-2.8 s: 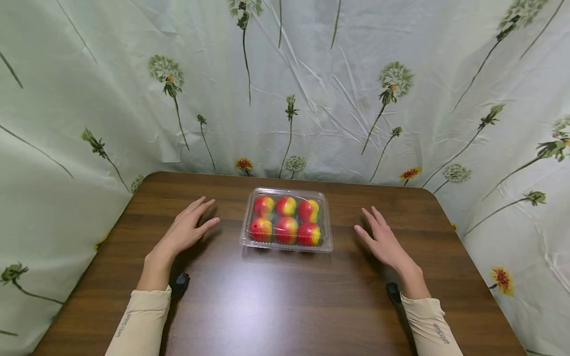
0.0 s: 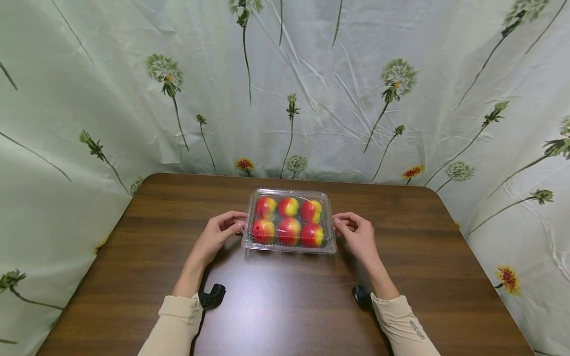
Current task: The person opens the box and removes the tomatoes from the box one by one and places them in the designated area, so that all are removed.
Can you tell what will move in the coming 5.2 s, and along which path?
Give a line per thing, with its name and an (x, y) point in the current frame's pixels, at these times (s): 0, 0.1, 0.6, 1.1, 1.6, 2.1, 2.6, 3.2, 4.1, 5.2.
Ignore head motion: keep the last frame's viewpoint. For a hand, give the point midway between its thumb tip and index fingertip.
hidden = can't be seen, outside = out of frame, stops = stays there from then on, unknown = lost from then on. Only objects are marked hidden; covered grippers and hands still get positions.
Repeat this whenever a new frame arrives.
left hand: (242, 221) (242, 222) (243, 223) (241, 229) (241, 237) (239, 241) (241, 244) stops

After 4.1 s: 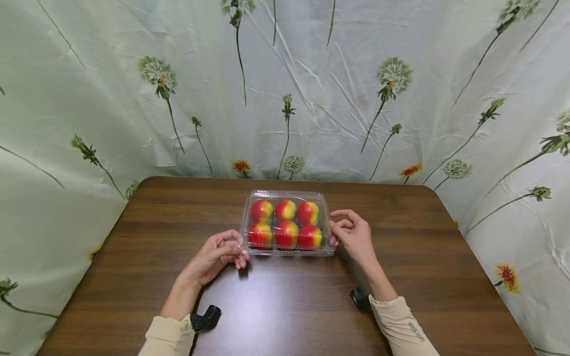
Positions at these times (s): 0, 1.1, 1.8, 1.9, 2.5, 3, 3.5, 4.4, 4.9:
clear plastic clamshell box: (287, 222) (286, 222) (286, 218) (286, 216) (287, 210) (287, 205) stops
right hand: (328, 220) (331, 216) (330, 195) (330, 193) (326, 186) (323, 182) (321, 181) (321, 183) (320, 186)

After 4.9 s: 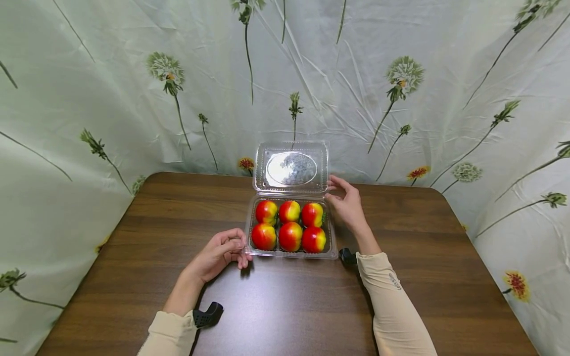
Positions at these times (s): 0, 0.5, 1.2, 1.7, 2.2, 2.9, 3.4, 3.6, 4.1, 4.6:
right hand: (326, 186) (326, 188) (325, 189) (324, 191) (323, 192) (322, 192) (326, 198) (328, 203) (325, 206) (319, 209)

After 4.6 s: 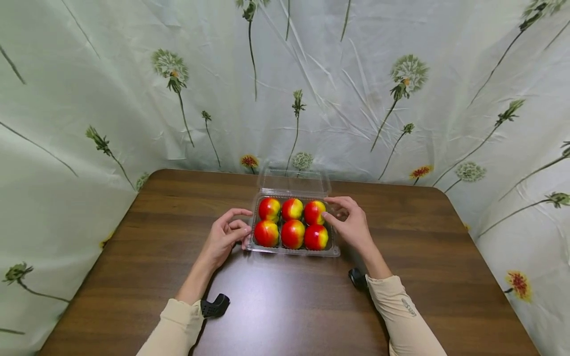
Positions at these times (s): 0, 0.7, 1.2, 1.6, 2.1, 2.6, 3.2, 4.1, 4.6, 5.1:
red and yellow tomato: (314, 212) (314, 212) (314, 212) (314, 212) (313, 213) (314, 213) (315, 209) (321, 197) (330, 195) (343, 193)
right hand: (322, 207) (313, 210) (311, 211) (312, 211) (311, 212) (310, 213) (313, 206) (322, 192) (329, 188) (339, 188)

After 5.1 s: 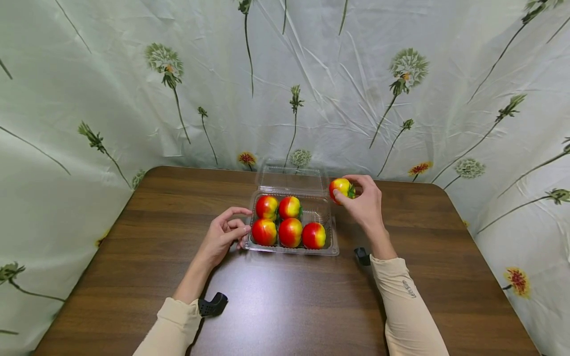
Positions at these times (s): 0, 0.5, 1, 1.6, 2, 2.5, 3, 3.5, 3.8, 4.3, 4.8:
right hand: (338, 185) (344, 188) (344, 191) (340, 191) (338, 190) (336, 186) (333, 190) (332, 201) (326, 211) (318, 224) (310, 232)

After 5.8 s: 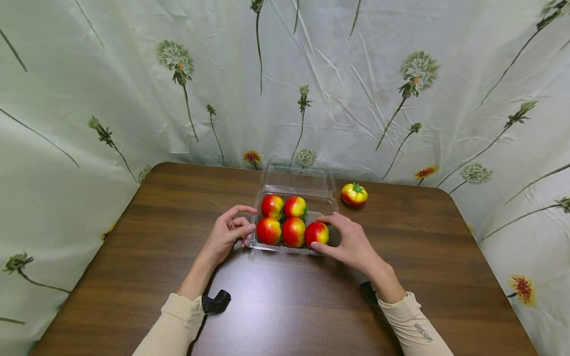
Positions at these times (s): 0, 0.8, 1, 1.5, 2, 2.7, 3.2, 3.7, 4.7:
red and yellow tomato: (317, 234) (319, 236) (319, 234) (326, 224) (330, 219) (336, 213) (343, 212) (358, 205) (381, 195)
right hand: (313, 234) (313, 235) (314, 232) (322, 222) (327, 217) (332, 211) (338, 207) (352, 202) (376, 193)

